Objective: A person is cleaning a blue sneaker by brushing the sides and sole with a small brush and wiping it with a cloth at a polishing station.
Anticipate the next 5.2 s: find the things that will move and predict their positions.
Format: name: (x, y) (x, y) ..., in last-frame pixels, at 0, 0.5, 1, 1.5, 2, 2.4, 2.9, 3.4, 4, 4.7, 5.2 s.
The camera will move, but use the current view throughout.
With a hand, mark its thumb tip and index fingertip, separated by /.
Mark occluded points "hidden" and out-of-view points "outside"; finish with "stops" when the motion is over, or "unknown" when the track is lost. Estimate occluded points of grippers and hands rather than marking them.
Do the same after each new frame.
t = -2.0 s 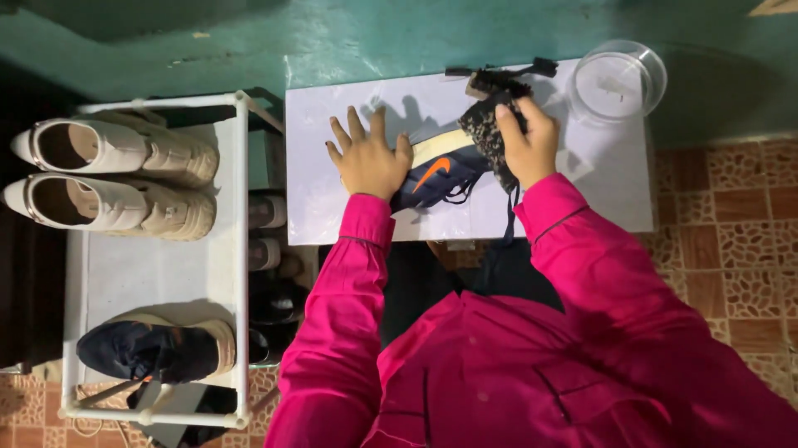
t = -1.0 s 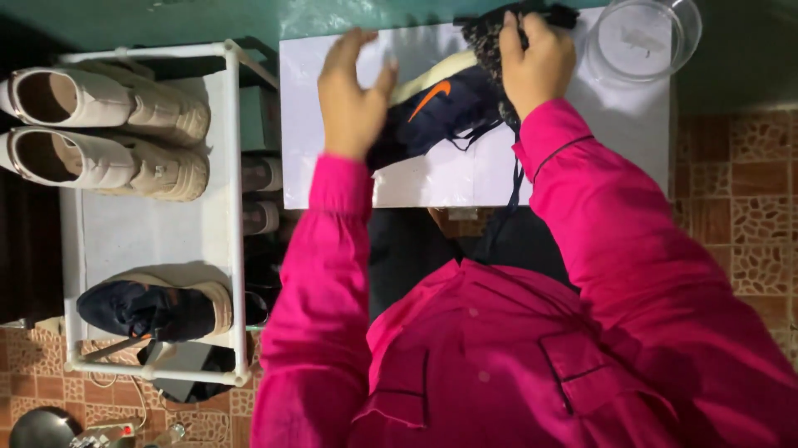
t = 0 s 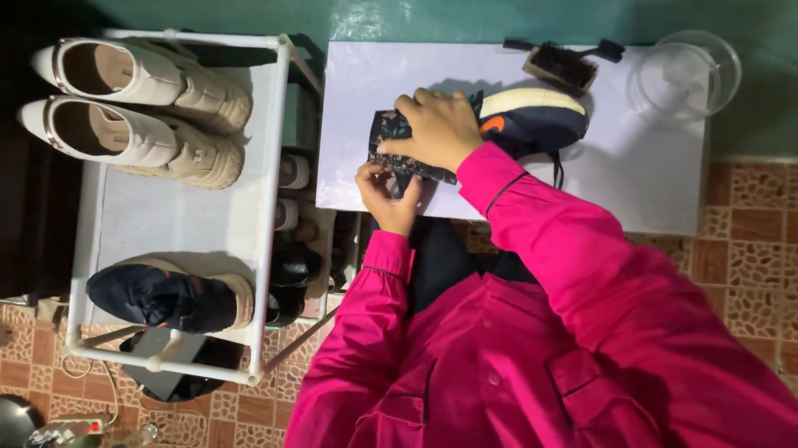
navy sneaker with orange swoosh: (489, 129) (486, 130) (492, 126) (482, 138) (477, 140) (470, 144) (469, 147) (468, 147) (466, 144) (472, 149) (473, 149)
dark floral cloth: (407, 144) (414, 139) (424, 143) (417, 135) (412, 113) (402, 144) (320, 140) (309, 166) (335, 169) (399, 148) (382, 142)
left hand: (417, 173)/(380, 169) (421, 120)/(402, 97) (440, 102)/(431, 68) (451, 100)/(436, 104) (404, 67)/(405, 79) (392, 114)/(401, 111) (293, 104)/(312, 91) (318, 133)/(305, 116) (371, 156)/(351, 116) (396, 115)/(400, 127) (360, 111)/(375, 116)
right hand: (378, 142)/(401, 109) (395, 130)/(401, 111) (444, 93)/(430, 74) (488, 96)/(503, 82) (485, 97)/(501, 91) (490, 97)/(504, 93) (493, 101)/(512, 99) (489, 100)/(506, 94) (490, 99)/(507, 93) (492, 101)/(509, 97) (496, 101)/(514, 99)

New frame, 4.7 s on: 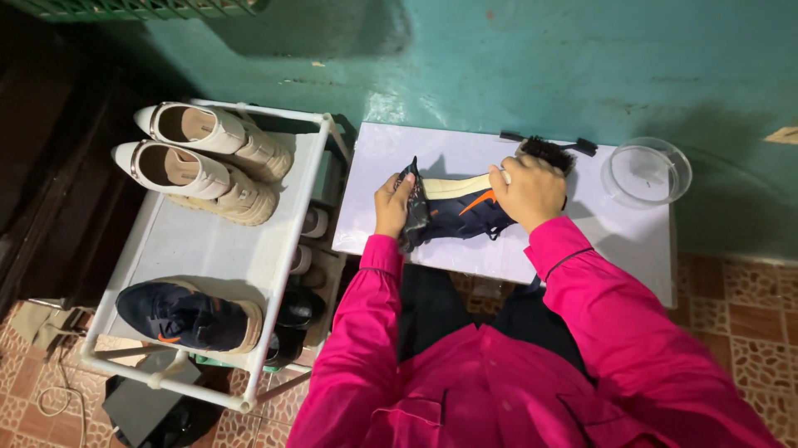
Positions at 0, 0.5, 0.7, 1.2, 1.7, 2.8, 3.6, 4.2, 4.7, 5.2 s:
dark floral cloth: (413, 204) (399, 199) (381, 192) (421, 193) (404, 172) (426, 196) (423, 194) stops
left hand: (413, 177)/(416, 187) (384, 172)/(395, 177) (366, 166)/(375, 161) (430, 164)/(424, 176) (397, 144)/(396, 147) (442, 176)/(430, 171) (416, 162)/(418, 172) (470, 171)/(456, 172) (464, 161)/(449, 172) (462, 158)/(449, 169)

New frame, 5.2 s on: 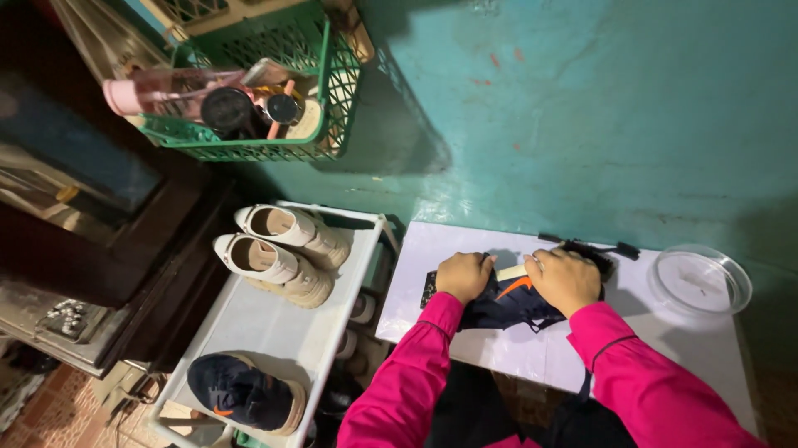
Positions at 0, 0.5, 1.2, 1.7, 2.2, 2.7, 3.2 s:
navy sneaker with orange swoosh: (516, 295) (517, 296) (514, 298) (514, 293) (515, 288) (515, 306) (511, 316)
dark floral cloth: (451, 286) (452, 286) (452, 285) (454, 279) (457, 281) (468, 283) (488, 309)
left hand: (492, 257)/(482, 266) (491, 256)/(481, 266) (483, 247)/(475, 262) (484, 245)/(474, 261) (482, 245)/(472, 261) (465, 246)/(463, 262) (559, 295)/(533, 291)
right hand: (526, 257)/(537, 257) (529, 263)/(539, 262) (528, 268)/(539, 264) (523, 265)/(538, 266) (526, 256)/(541, 261) (528, 282)/(536, 272) (580, 280)/(581, 267)

